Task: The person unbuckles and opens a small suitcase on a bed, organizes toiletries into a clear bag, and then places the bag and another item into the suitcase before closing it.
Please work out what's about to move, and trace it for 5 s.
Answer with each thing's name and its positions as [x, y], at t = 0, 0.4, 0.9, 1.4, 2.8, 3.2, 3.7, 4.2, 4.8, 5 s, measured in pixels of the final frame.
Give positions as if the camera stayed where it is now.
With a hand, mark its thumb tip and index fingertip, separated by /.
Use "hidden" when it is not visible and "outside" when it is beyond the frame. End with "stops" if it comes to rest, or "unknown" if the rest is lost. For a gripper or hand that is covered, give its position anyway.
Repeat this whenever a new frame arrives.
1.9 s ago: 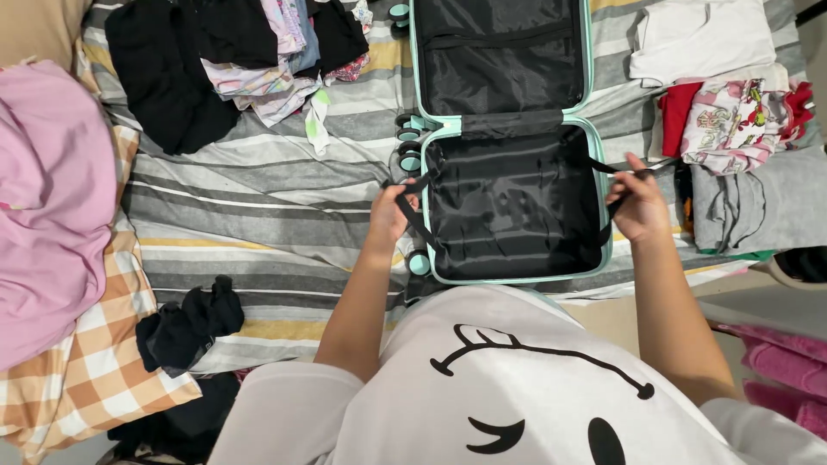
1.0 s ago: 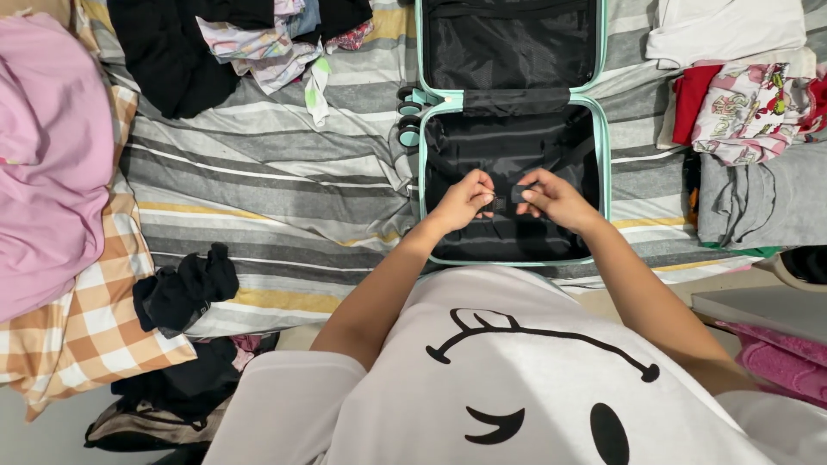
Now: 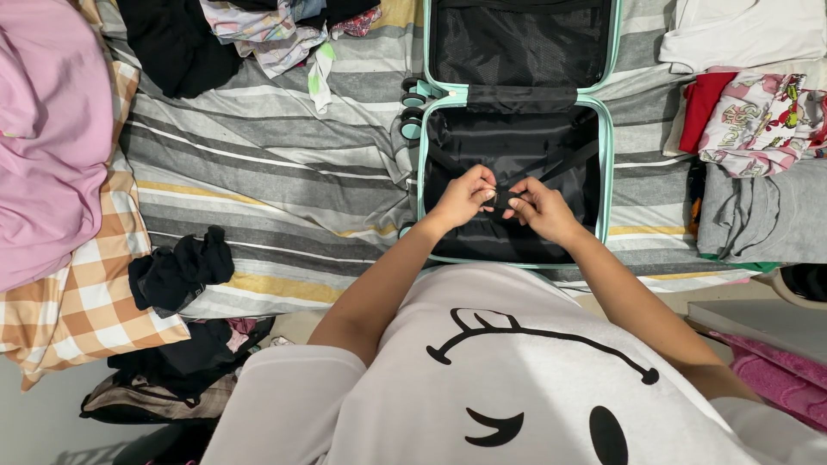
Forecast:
black buckle strap: [494, 196] [492, 197] [489, 187] [486, 189] [488, 187] [489, 191] [490, 188] [492, 175] [491, 176] [498, 184]
black buckle strap: [509, 199] [507, 200] [505, 192] [502, 191] [508, 188] [505, 193] [507, 191] [519, 182] stops
right hand: [511, 201]/[512, 196] [508, 201]/[510, 199] [507, 191]/[507, 188] [504, 192]/[504, 188] [515, 190]/[511, 186] [506, 195]/[506, 191] [508, 193]/[510, 189] [529, 196]/[527, 180] [523, 196]/[524, 177] [520, 190]/[521, 184]

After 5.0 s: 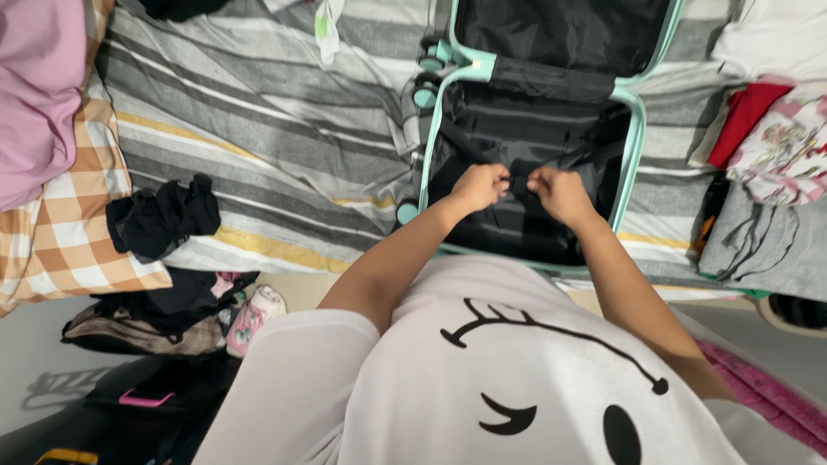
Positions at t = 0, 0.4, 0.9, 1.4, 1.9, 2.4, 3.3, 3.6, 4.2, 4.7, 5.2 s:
mint green suitcase: [548, 93] [549, 77] [551, 79] [549, 80] [553, 76] [543, 114] stops
black buckle strap: [509, 181] [483, 152] [483, 152] [483, 152] [483, 152] [455, 160] [496, 176] [506, 181] stops
black buckle strap: [529, 182] [557, 175] [557, 175] [557, 175] [557, 175] [561, 183] [549, 189] [531, 190] [555, 185] [567, 190] [550, 185]
left hand: [506, 185]/[509, 179] [464, 80]/[463, 64] [468, 59]/[453, 35] [493, 58]/[457, 20] [478, 66]/[459, 27] [476, 188]/[471, 154] [495, 172]/[488, 181] [501, 177]/[493, 184] [496, 172]/[490, 180] [495, 175]/[498, 180] [498, 173]/[494, 187]
right hand: [530, 185]/[532, 178] [647, 75]/[650, 61] [632, 75]/[646, 58] [630, 75]/[637, 61] [609, 116]/[616, 113] [553, 190]/[558, 171] [552, 193]/[546, 196] [532, 196]/[535, 198] [546, 197]/[542, 167] [576, 201]/[571, 176] [561, 199]/[560, 189]

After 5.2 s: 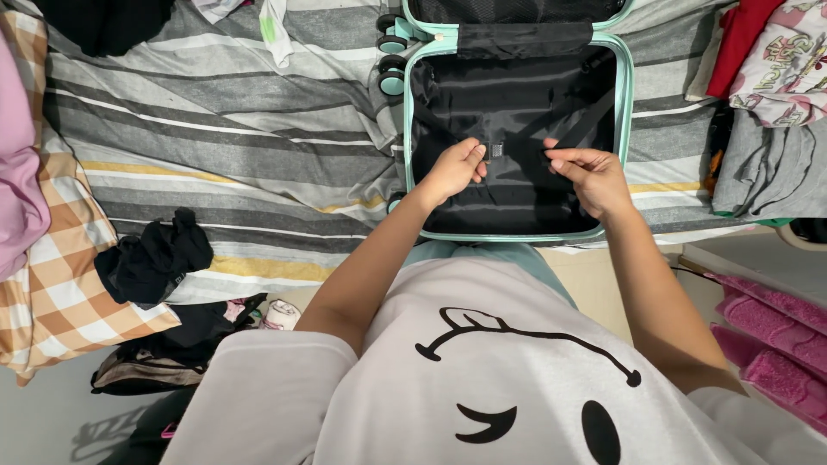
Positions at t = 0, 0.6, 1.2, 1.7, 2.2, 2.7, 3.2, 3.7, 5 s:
mint green suitcase: [521, 83] [521, 83] [521, 83] [524, 19] [523, 17] outside outside outside outside
black buckle strap: [543, 151] [524, 154] [516, 155] [539, 146] stops
black suitcase divider flap: [517, 10] [517, 10] [517, 10] [517, 10] [517, 10] outside outside outside outside
left hand: [484, 148]/[483, 163] [495, 148]/[497, 161] [498, 152]/[496, 163] [438, 56]/[437, 41] [429, 12]/outside [431, 2]/outside [429, 3]/outside [429, 1]/outside outside
right hand: [557, 163]/[554, 153] [529, 164]/[533, 145] [517, 165]/[521, 144] [590, 39]/[595, 18] [609, 18]/outside [609, 13]/outside [614, 15]/outside outside outside

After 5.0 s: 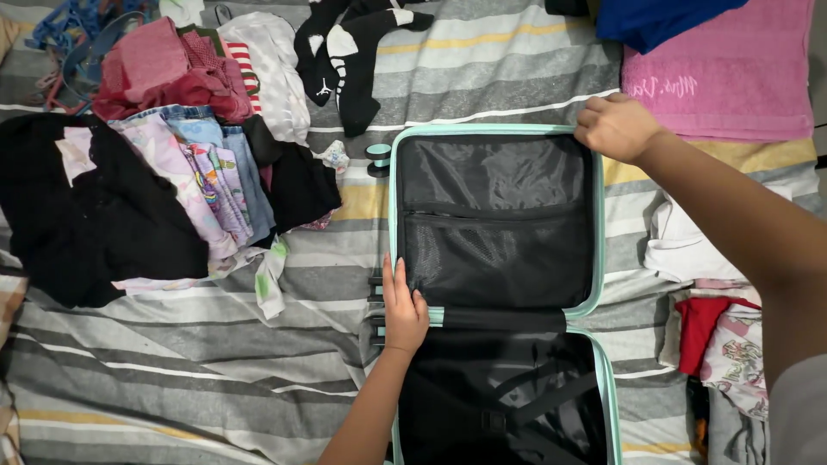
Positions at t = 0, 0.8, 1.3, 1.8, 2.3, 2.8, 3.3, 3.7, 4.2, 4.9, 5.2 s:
black suitcase divider flap: [496, 220] [498, 223] [498, 225] [502, 220] [504, 217] [502, 217] [474, 224] [483, 212] [495, 226] [508, 367] [504, 367]
left hand: [414, 292]/[399, 260] [411, 295]/[400, 260] [411, 294]/[399, 260] [410, 294]/[398, 261] [413, 294]/[399, 262] [413, 293]/[399, 259] [396, 286]/[386, 262] [421, 279]/[407, 258] [414, 279]/[406, 262] [437, 369]/[424, 335] [410, 417]/[433, 380]
right hand: [592, 136]/[589, 136] [424, 146]/[424, 143] [415, 145]/[418, 137] [412, 132]/[415, 124] [405, 135]/[408, 125] [394, 164]/[396, 161] [416, 295]/[423, 287] [432, 237]/[439, 230] [464, 175]/[468, 164] [498, 455]/[477, 431] [514, 377]/[508, 363]

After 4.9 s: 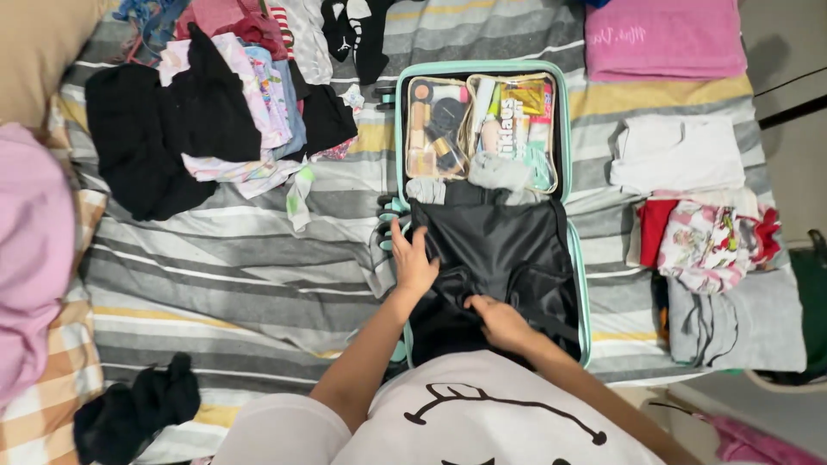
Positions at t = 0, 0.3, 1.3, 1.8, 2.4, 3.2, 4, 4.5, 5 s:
light and dark gray sock bundle: [494, 177] [494, 177] [478, 180] [526, 165] [498, 165] hidden [561, 31] stops
rolled gray socks: [523, 196] [523, 196] [523, 196] [523, 196] [523, 196] [523, 196] [494, 186] [444, 188] [510, 147]
rolled gray socks: [425, 191] [425, 191] [425, 191] [425, 191] [425, 191] [425, 191] [425, 191] [428, 190] [487, 133]
left hand: [435, 260]/[424, 229] [414, 303]/[432, 270] [422, 327]/[436, 289] [433, 319]/[427, 274] [438, 266]/[429, 234] [429, 228]/[428, 201] [428, 226]/[426, 194] [428, 226]/[419, 186] [430, 226]/[423, 184]
right hand: [486, 326]/[468, 304] [497, 258]/[492, 247] [478, 204]/[498, 178] [519, 179]/[535, 159] [472, 203]/[494, 155] [573, 41]/[595, 28] [505, 193]/[499, 179] [435, 207]/[432, 173] [504, 158]/[518, 133]

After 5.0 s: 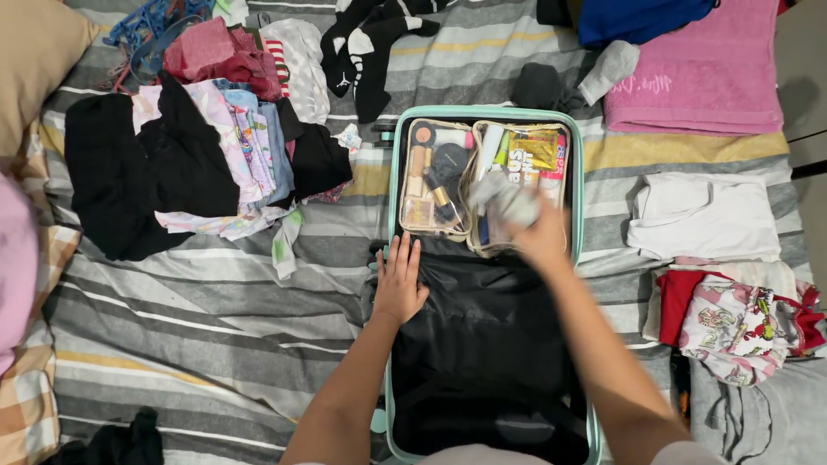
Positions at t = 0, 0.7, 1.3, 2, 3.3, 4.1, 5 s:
rolled gray socks: [514, 209] [587, 81] [587, 81] [587, 81] [587, 81] [587, 81] hidden
rolled gray socks: [488, 192] [554, 50] [554, 50] [554, 50] [554, 50] [554, 50] hidden
clear toiletry bag with white lettering: [522, 174] [515, 190] [518, 188] [516, 197] [398, 458] outside outside
left hand: [422, 286]/[416, 242] [421, 286]/[417, 242] [422, 287]/[416, 244] [419, 286]/[417, 245] outside/[420, 447] outside/[365, 446] outside
right hand: [506, 222]/[524, 194] [531, 168]/[554, 136] [527, 215]/[563, 209] [518, 225]/[543, 224] outside/[439, 464] outside outside

